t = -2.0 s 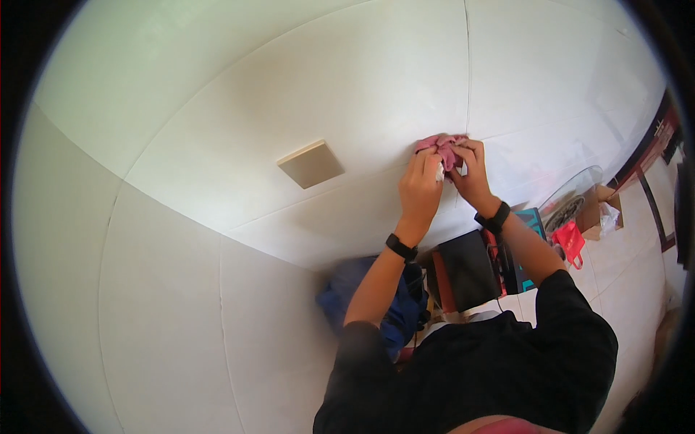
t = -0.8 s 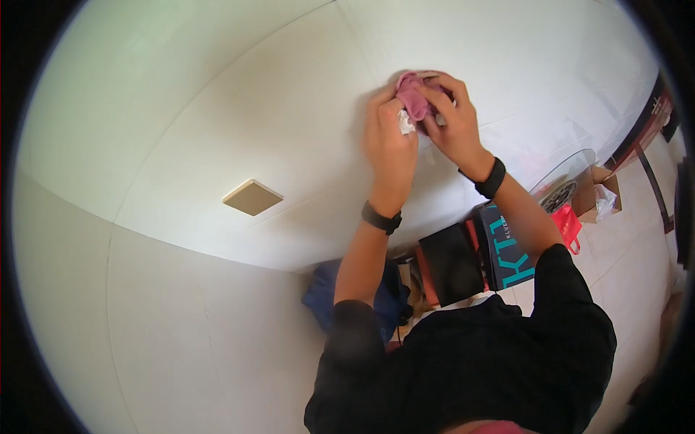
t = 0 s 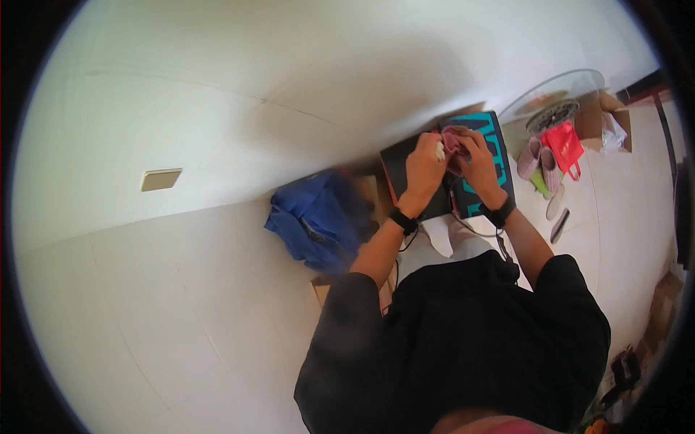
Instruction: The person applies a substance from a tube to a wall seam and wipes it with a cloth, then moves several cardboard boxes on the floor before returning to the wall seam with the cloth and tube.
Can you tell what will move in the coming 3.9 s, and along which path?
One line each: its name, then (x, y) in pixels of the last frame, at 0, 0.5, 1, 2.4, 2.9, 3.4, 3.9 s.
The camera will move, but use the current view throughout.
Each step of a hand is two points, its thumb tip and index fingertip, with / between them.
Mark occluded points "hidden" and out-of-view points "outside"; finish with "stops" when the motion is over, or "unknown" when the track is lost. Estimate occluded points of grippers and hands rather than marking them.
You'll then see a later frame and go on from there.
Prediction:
pink cloth: (452, 144) (474, 210) (487, 154) (425, 189) (414, 206) (410, 184) (433, 226)
left hand: (450, 150)/(442, 139) (468, 216)/(468, 206) (485, 160)/(481, 149) (424, 195)/(419, 188) (414, 211)/(409, 204) (410, 187)/(405, 183) (431, 228)/(423, 223)
right hand: (460, 153)/(457, 136) (478, 217)/(478, 203) (489, 164)/(489, 147) (432, 196)/(429, 183) (421, 214)/(419, 201) (415, 189)/(414, 179) (434, 230)/(437, 223)

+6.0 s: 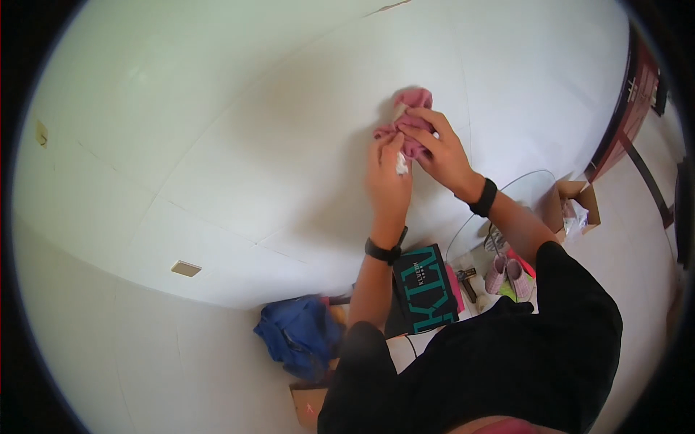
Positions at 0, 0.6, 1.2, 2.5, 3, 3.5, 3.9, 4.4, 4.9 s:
pink cloth: (410, 123) (420, 143) (489, 92) (508, 9) (512, 98) (436, 163) (479, 148) (497, 176) (452, 299)
left hand: (407, 156)/(409, 135) (418, 165)/(417, 152) (481, 114)/(489, 98) (494, 22)/(508, 2) (509, 109)/(512, 98) (430, 177)/(437, 160) (470, 159)/(479, 147) (494, 183)/(496, 176) (450, 301)/(445, 294)
right hand: (417, 147)/(405, 125) (428, 157)/(420, 137) (491, 113)/(490, 86) (506, 24)/outside (509, 109)/(510, 85) (443, 167)/(438, 150) (481, 153)/(479, 136) (493, 186)/(495, 171) (453, 298)/(448, 289)

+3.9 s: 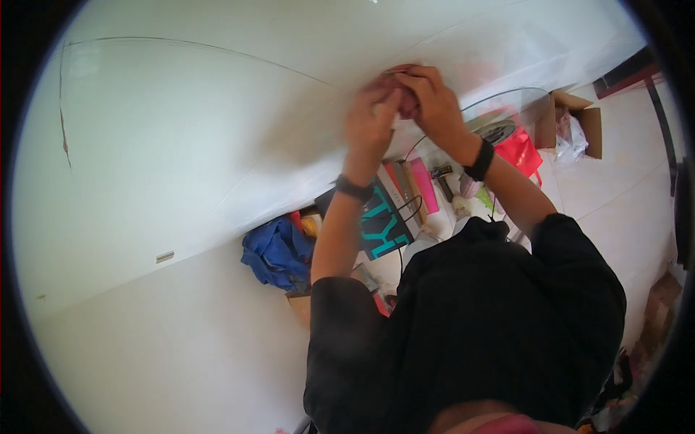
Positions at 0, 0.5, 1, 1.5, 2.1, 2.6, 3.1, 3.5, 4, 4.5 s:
pink cloth: (400, 92) (453, 104) (402, 232) (392, 242) (409, 237) (376, 208) (404, 232) (391, 232) (436, 211) (462, 276)
left hand: (389, 107)/(397, 93) (446, 116)/(450, 107) (400, 234)/(394, 227) (392, 246)/(385, 239) (407, 242)/(400, 234) (373, 212)/(368, 208) (400, 235)/(394, 229) (389, 233)/(382, 231) (430, 220)/(421, 211) (456, 281)/(449, 273)
right hand: (404, 100)/(394, 79) (450, 114)/(452, 97) (403, 231)/(399, 220) (398, 245)/(390, 234) (413, 239)/(404, 226) (380, 212)/(372, 201) (407, 234)/(399, 222) (395, 235)/(388, 225) (438, 211)/(429, 202) (462, 276)/(450, 267)

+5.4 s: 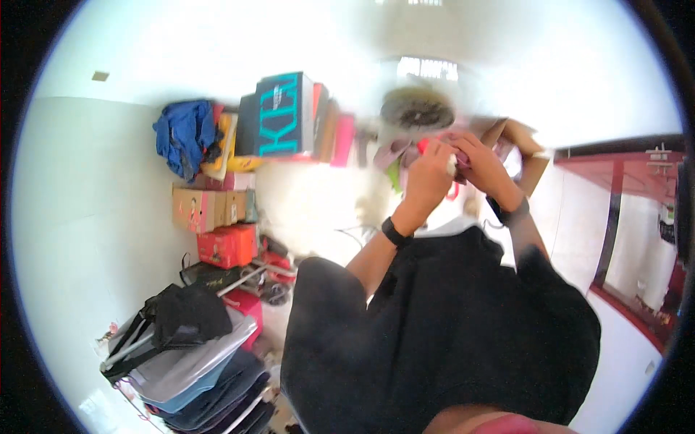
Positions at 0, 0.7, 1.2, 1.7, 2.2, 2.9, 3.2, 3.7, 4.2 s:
pink cloth: (457, 157) (615, 60) (583, 12) (602, 32) hidden hidden (613, 31) (619, 77) (633, 114)
left hand: (451, 168)/(455, 155) (610, 74)/(615, 61) (577, 20)/(582, 12) (597, 36)/(605, 29) unknown
right hand: (460, 168)/(448, 146) (610, 77)/(622, 59) (581, 22)/(591, 9) (592, 36)/(607, 29) unknown

